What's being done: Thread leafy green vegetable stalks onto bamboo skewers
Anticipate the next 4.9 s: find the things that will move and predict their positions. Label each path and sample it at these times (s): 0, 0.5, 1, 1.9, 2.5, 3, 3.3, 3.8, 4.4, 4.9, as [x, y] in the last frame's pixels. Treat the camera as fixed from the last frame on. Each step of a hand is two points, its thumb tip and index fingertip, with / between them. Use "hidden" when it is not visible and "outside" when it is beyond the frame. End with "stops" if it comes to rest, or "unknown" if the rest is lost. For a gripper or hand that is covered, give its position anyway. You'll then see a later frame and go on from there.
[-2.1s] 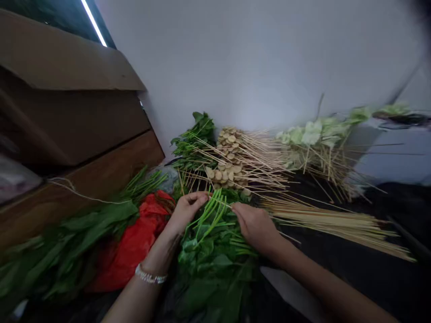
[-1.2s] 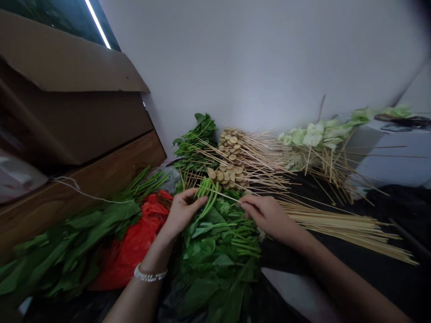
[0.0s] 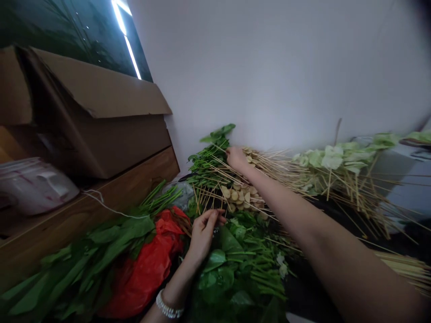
bamboo skewer: [223, 150] [228, 159] hidden hidden hidden hidden hidden hidden hidden hidden
bunch of leafy green stalks: [217, 141] [221, 148] stops
bamboo skewer: hidden hidden [297, 227] [257, 220] [252, 229] [252, 231] [250, 233] [255, 228] [265, 220] [253, 231]
leafy green stalk: hidden hidden hidden [226, 216] [224, 237] [227, 239] [229, 240] [237, 234] [260, 229] [237, 237]
left hand: [219, 210]/[225, 213] [227, 214]/[231, 217] [242, 235]/[241, 235] [226, 216]/[224, 209] [234, 223]/[232, 218] [236, 226]/[232, 220] [236, 229]/[232, 222] [236, 231]/[234, 224] [235, 240]/[236, 241] [230, 219]/[231, 216]
right hand: [227, 153]/[226, 155] [243, 159]/[239, 162] [291, 239]/[285, 242] [274, 231]/[261, 220] [269, 240]/[255, 226] [269, 242]/[254, 229] [268, 245]/[252, 231] [270, 239]/[256, 227] [277, 231]/[263, 221] [270, 241]/[255, 229]

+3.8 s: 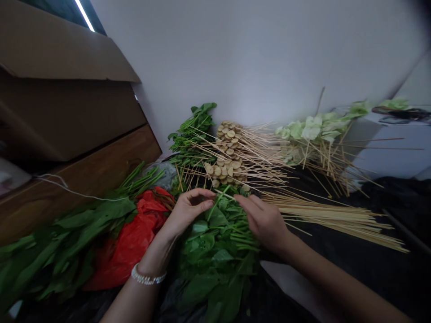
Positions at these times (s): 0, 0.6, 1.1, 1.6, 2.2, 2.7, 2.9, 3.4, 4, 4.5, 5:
bamboo skewer: [233, 198] [243, 190] [231, 201] [232, 202] [232, 204] [231, 205] [231, 206] [271, 206] [239, 196] [231, 201] [231, 203]
leafy green stalk: [215, 205] [237, 199] [216, 208] [216, 208] [216, 210] [215, 212] [215, 213] [267, 189] [230, 212] [221, 219] [221, 221]
leafy green stalk: hidden hidden [205, 203] [207, 206] [207, 211] [208, 214] [209, 215] [259, 192] [225, 211] [218, 217] [217, 219]
leafy green stalk: hidden hidden hidden hidden hidden hidden hidden hidden [203, 193] [208, 203] [208, 206]
left hand: [215, 202]/[213, 197] [214, 211]/[215, 212] [209, 192]/[210, 190] [213, 194]/[215, 194] [216, 197]/[217, 198] [219, 200]/[216, 199] [222, 203]/[219, 202] [234, 222]/[235, 214] [203, 189]/[204, 185] [213, 195]/[212, 193] [214, 197]/[214, 195]
right hand: [247, 206]/[234, 198] [253, 199]/[241, 192] [247, 208]/[233, 200] [246, 208]/[234, 200] [246, 210]/[233, 202] [244, 212]/[232, 204] [242, 213]/[230, 206] [264, 191]/[253, 186] [249, 202]/[239, 198] [245, 209]/[233, 204] [244, 210]/[232, 204]

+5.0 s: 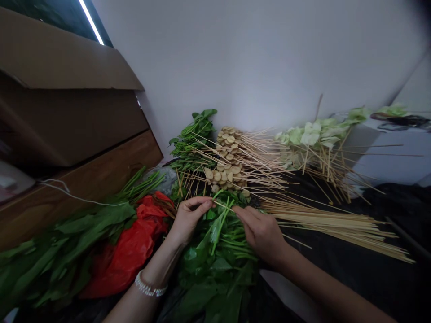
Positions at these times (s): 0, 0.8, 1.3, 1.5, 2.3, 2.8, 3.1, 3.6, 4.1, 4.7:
bamboo skewer: [230, 209] [231, 212] [256, 185] [264, 183] [238, 201] [228, 212] [231, 209] [230, 208] [230, 211] [231, 212]
leafy green stalk: [220, 227] [217, 232] [244, 201] [249, 192] [225, 219] [217, 228] [219, 227] [218, 226] [217, 228] [215, 229]
leafy green stalk: [216, 225] [214, 230] [240, 199] [246, 191] [221, 217] [214, 227] stops
leafy green stalk: [207, 212] [212, 222] [235, 202] [241, 193] [217, 217] [210, 226] stops
leafy green stalk: hidden hidden hidden [228, 232] [205, 193] [192, 193] [207, 203] [207, 205] [209, 204] [212, 207]
left hand: [213, 203]/[213, 201] [224, 211]/[222, 211] [233, 227]/[227, 229] [236, 231]/[232, 233] [201, 194]/[202, 196] [187, 189]/[189, 184] [210, 199]/[214, 195] [209, 200]/[208, 194] [212, 203]/[210, 199] [217, 205]/[213, 204]
right hand: [243, 217]/[231, 210] [239, 220]/[227, 215] [262, 192]/[256, 190] [266, 187]/[260, 186] [247, 208]/[241, 209] [239, 219]/[233, 223] [239, 215]/[231, 217] [240, 215]/[231, 215] [238, 218]/[231, 218] [238, 220]/[229, 220]

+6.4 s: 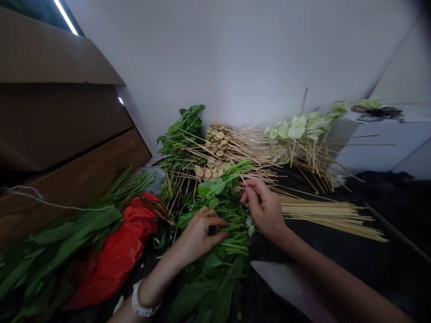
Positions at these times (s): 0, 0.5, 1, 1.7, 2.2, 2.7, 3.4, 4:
bamboo skewer: [244, 181] [246, 181] [254, 178] [221, 204] [220, 206] [220, 208] [238, 167] [232, 107]
leafy green stalk: [227, 181] [230, 178] [236, 185] [206, 220] [206, 221] [203, 223] [205, 161] [206, 82]
leafy green stalk: [224, 180] [227, 178] [232, 184] hidden hidden hidden [202, 160] [204, 78]
leafy green stalk: [221, 182] [224, 179] [229, 184] hidden hidden hidden [199, 159] [200, 77]
leafy green stalk: [217, 183] [220, 180] [225, 184] hidden hidden hidden [196, 157] [197, 72]
leafy green stalk: [226, 231] [215, 217] [172, 188] [193, 193] [195, 197] [198, 205] [193, 160] [194, 70]
left hand: [229, 234]/[231, 227] [211, 208]/[211, 198] [173, 192]/[168, 180] [191, 195]/[191, 189] [196, 198]/[194, 193] [200, 202]/[199, 199] [195, 201]/[179, 178] [212, 214]/[208, 188]
right hand: [246, 189]/[241, 187] [249, 189]/[243, 185] [256, 186]/[251, 185] [230, 210]/[221, 210] [230, 211]/[220, 211] [228, 214]/[219, 214] [249, 184]/[242, 189] [242, 133]/[235, 124]

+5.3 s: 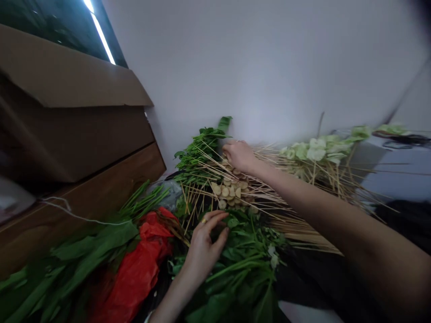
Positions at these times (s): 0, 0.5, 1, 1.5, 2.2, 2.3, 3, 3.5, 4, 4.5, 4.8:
bamboo skewer: hidden hidden [308, 231] [275, 226] [256, 226] [252, 229] [250, 233] [249, 235] [250, 240] stops
leafy green stalk: hidden hidden hidden [252, 261] [236, 228] [234, 228] [231, 237] [232, 238] [232, 240] stops
left hand: [227, 229]/[231, 217] [238, 235]/[241, 235] [248, 252]/[245, 255] [248, 260]/[252, 261] [233, 231]/[237, 226] [234, 230]/[235, 225] [237, 230]/[237, 223] [237, 232]/[238, 227] [239, 234]/[240, 234] [239, 235]/[240, 239] [241, 237]/[242, 240]
right hand: [228, 153]/[226, 155] [291, 217]/[286, 221] [308, 232]/[304, 234] [280, 229]/[277, 234] [266, 238]/[253, 226] [264, 242]/[251, 229] [260, 245]/[249, 231] [260, 246]/[248, 237] [258, 247]/[247, 244] [256, 248]/[247, 251] [255, 247]/[247, 254]

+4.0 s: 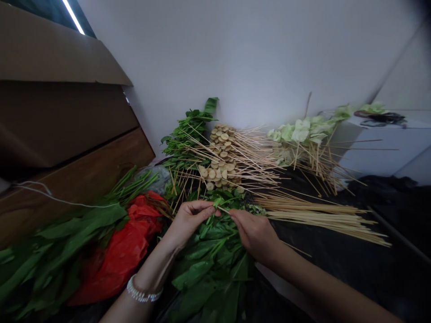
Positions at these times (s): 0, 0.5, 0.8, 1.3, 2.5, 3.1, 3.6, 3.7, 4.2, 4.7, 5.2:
bamboo skewer: [229, 214] [228, 214] [227, 214] [227, 214] [230, 210] [227, 211] [229, 210] [228, 210] [228, 212] [228, 224] [221, 278]
leafy green stalk: [211, 214] [211, 216] [211, 216] [210, 215] [218, 220] [217, 222] [218, 221] [218, 221] [217, 222] [218, 227] [218, 269]
leafy green stalk: hidden hidden hidden hidden [203, 195] [207, 206] [207, 203] [207, 203] [208, 207] [212, 223] [213, 268]
left hand: [218, 209]/[219, 209] [218, 209]/[220, 213] [220, 211]/[221, 214] [218, 209]/[219, 212] [206, 200]/[206, 196] [213, 205]/[213, 201] [212, 203]/[215, 198] [212, 204]/[215, 198] [213, 206]/[217, 203] [214, 207]/[220, 204] [215, 212]/[219, 207]
right hand: [236, 219]/[226, 218] [233, 220]/[226, 223] [232, 219]/[226, 225] [232, 220]/[228, 228] [234, 217]/[232, 223] [233, 218]/[230, 226] [234, 217]/[230, 224] [234, 217]/[231, 225] [233, 218]/[230, 226] [229, 227]/[227, 236] [233, 282]/[225, 284]

